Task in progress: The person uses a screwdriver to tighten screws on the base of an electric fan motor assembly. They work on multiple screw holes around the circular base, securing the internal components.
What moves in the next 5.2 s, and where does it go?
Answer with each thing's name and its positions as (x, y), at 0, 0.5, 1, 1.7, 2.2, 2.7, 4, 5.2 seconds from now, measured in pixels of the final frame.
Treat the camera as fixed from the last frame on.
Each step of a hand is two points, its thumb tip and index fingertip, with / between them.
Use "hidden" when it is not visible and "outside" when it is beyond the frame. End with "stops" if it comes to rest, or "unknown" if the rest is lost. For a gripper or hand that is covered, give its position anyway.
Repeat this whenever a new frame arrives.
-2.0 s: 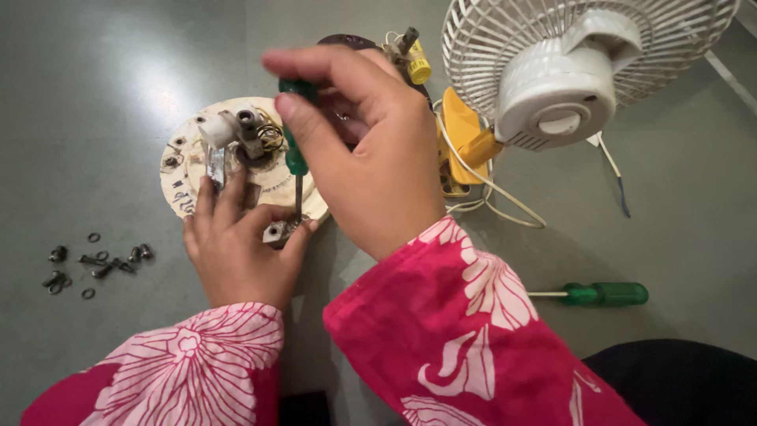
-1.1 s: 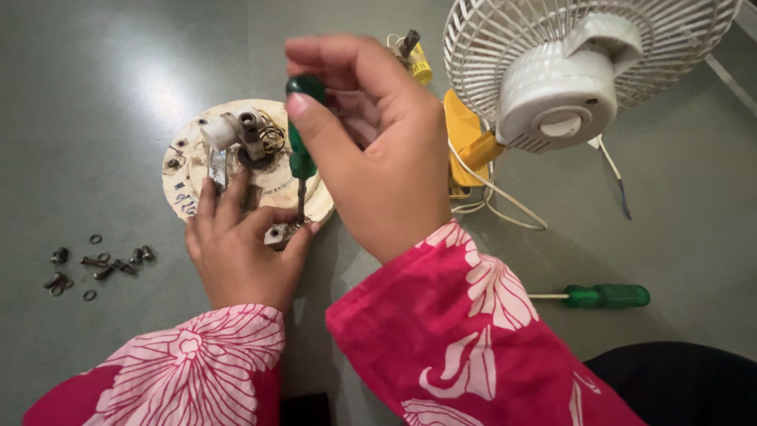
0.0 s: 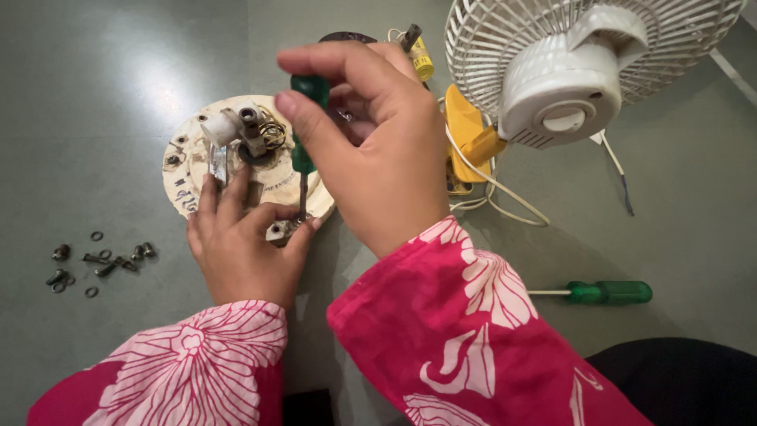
green-handled screwdriver: (304, 150) (309, 148) (319, 146) (307, 156) (310, 153) (306, 148) (314, 152) (313, 157)
right hand: (291, 106)/(290, 67) (292, 93)/(291, 61) (321, 89)/(316, 57) (286, 110)/(286, 83) (300, 106)/(295, 60) (301, 96)/(289, 55) (305, 92)/(304, 66) (276, 105)/(297, 78)

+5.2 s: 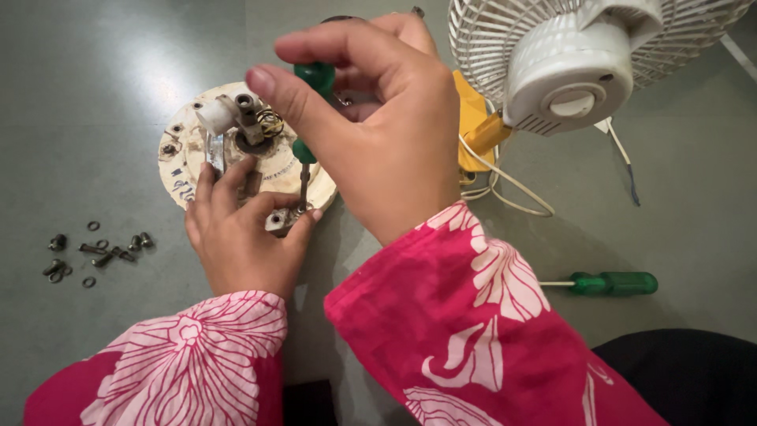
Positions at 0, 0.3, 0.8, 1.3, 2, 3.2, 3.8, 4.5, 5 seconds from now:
right hand: (267, 86)/(289, 56) (314, 83)/(294, 42) (323, 71)/(303, 42) (314, 68)/(290, 52) (296, 81)/(298, 59) (322, 69)/(294, 38) (299, 65)/(290, 45) (318, 77)/(298, 46) (307, 73)/(285, 30)

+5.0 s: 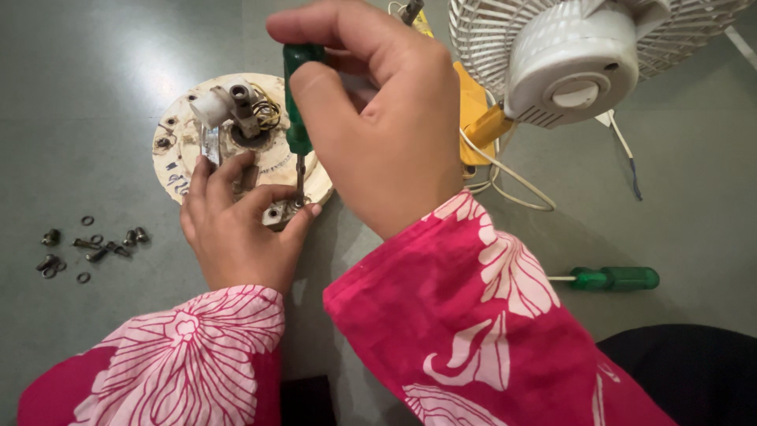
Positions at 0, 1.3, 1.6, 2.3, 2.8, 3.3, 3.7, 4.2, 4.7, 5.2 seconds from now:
green-handled screwdriver: (299, 125) (277, 133) (281, 135) (290, 136) (295, 128) (295, 126) (287, 133) (291, 136) (318, 129) (305, 124)
left hand: (313, 211)/(294, 197) (312, 215)/(290, 203) (311, 216)/(289, 204) (309, 209)/(287, 198) (302, 209)/(290, 203) (305, 213)/(291, 200) (307, 215)/(290, 205) (286, 236)/(294, 188) (288, 221)/(282, 188) (291, 214)/(278, 198)
right hand: (294, 60)/(271, 14) (257, 80)/(240, 39) (256, 76)/(255, 41) (256, 86)/(265, 60) (278, 82)/(276, 42) (273, 62)/(276, 21) (271, 72)/(263, 16) (247, 93)/(281, 68) (321, 107)/(315, 67) (322, 96)/(296, 53)

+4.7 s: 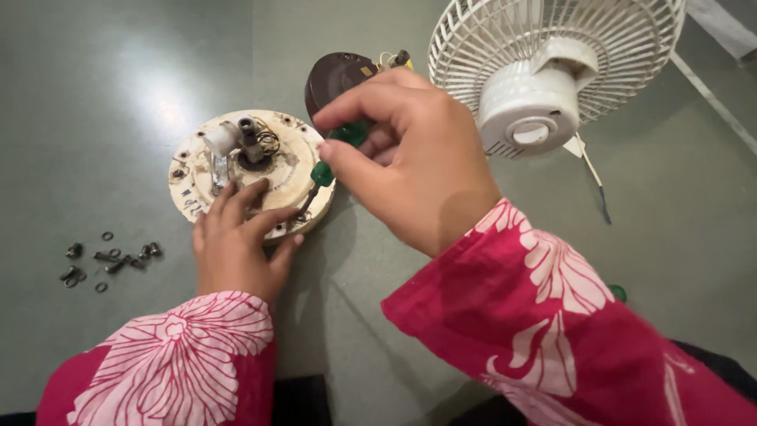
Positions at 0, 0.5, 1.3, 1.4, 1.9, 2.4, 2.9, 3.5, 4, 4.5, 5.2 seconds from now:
green-handled screwdriver: (326, 168) (316, 164) (304, 165) (303, 166) (304, 171) (310, 171) (300, 171) (297, 178) (310, 170) (301, 170) (293, 161)
left hand: (297, 241)/(293, 212) (299, 235)/(289, 221) (298, 237)/(288, 224) (297, 235)/(287, 224) (297, 235)/(287, 226) (294, 239)/(288, 224) (294, 239)/(286, 226) (296, 237)/(287, 225) (295, 237)/(289, 223) (295, 241)/(286, 228) (292, 241)/(280, 232)
right hand: (329, 152)/(325, 123) (330, 144)/(311, 112) (301, 137)/(300, 93) (299, 140)/(295, 102) (283, 139)/(293, 123) (307, 135)/(306, 104) (281, 156)/(287, 118) (279, 161)/(274, 127) (301, 137)/(307, 108) (277, 142)/(298, 87) (268, 129)/(292, 89)

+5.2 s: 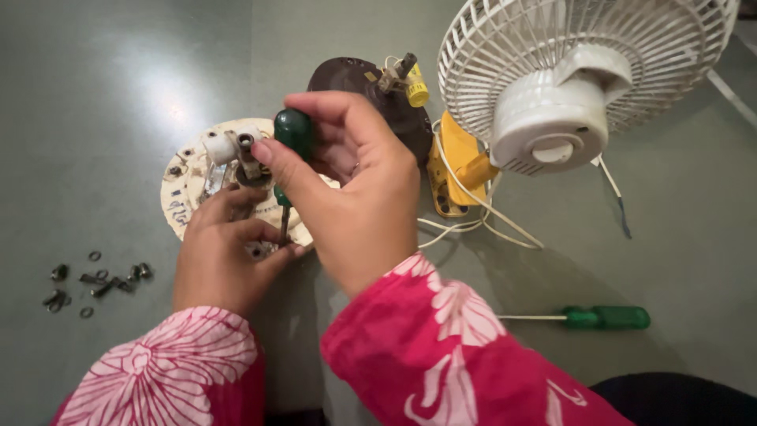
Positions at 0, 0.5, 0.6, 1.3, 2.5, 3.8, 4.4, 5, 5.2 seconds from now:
green-handled screwdriver: (287, 176) (279, 186) (281, 184) (278, 181) (272, 187) (284, 191) (281, 180) (269, 184) (283, 191)
left hand: (290, 252)/(277, 243) (286, 263)/(277, 244) (285, 263)/(278, 244) (301, 256)/(277, 244) (290, 256)/(280, 239) (292, 253)/(277, 235) (291, 250)/(283, 226) (292, 248)/(282, 220) (292, 250)/(275, 235)
right hand: (259, 142)/(286, 95) (254, 162)/(260, 102) (270, 156)/(268, 96) (279, 146)/(261, 107) (253, 178)/(244, 111) (220, 183)/(287, 135) (251, 175)/(260, 123) (266, 190)/(254, 148) (232, 185)/(283, 143)

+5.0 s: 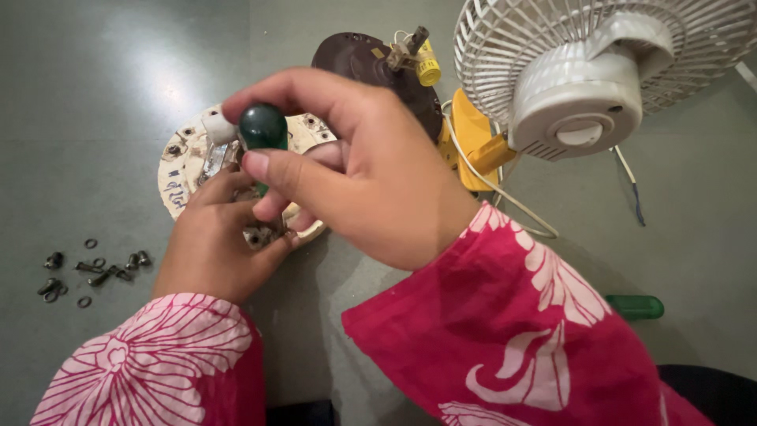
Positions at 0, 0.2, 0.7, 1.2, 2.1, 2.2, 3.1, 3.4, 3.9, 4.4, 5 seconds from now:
green-handled screwdriver: (269, 167) (284, 176) (286, 177) (281, 170) (276, 163) (274, 162) (277, 171) (274, 177) (272, 166) (266, 166) (290, 161)
left hand: (293, 238)/(281, 208) (292, 240)/(274, 225) (290, 239)/(272, 230) (290, 239)/(274, 223) (289, 238)/(273, 225) (289, 238)/(273, 226) (291, 239)/(275, 225) (292, 242)/(277, 217) (289, 242)/(274, 228) (287, 243)/(278, 223) (282, 246)/(275, 230)
right hand: (265, 174)/(250, 126) (226, 169)/(283, 121) (231, 169)/(291, 125) (226, 146)/(277, 96) (228, 143)/(281, 108) (231, 144)/(268, 94) (228, 148)/(281, 110) (267, 102)/(246, 126) (255, 106)/(237, 81) (255, 142)/(256, 99) (272, 112)/(271, 67)

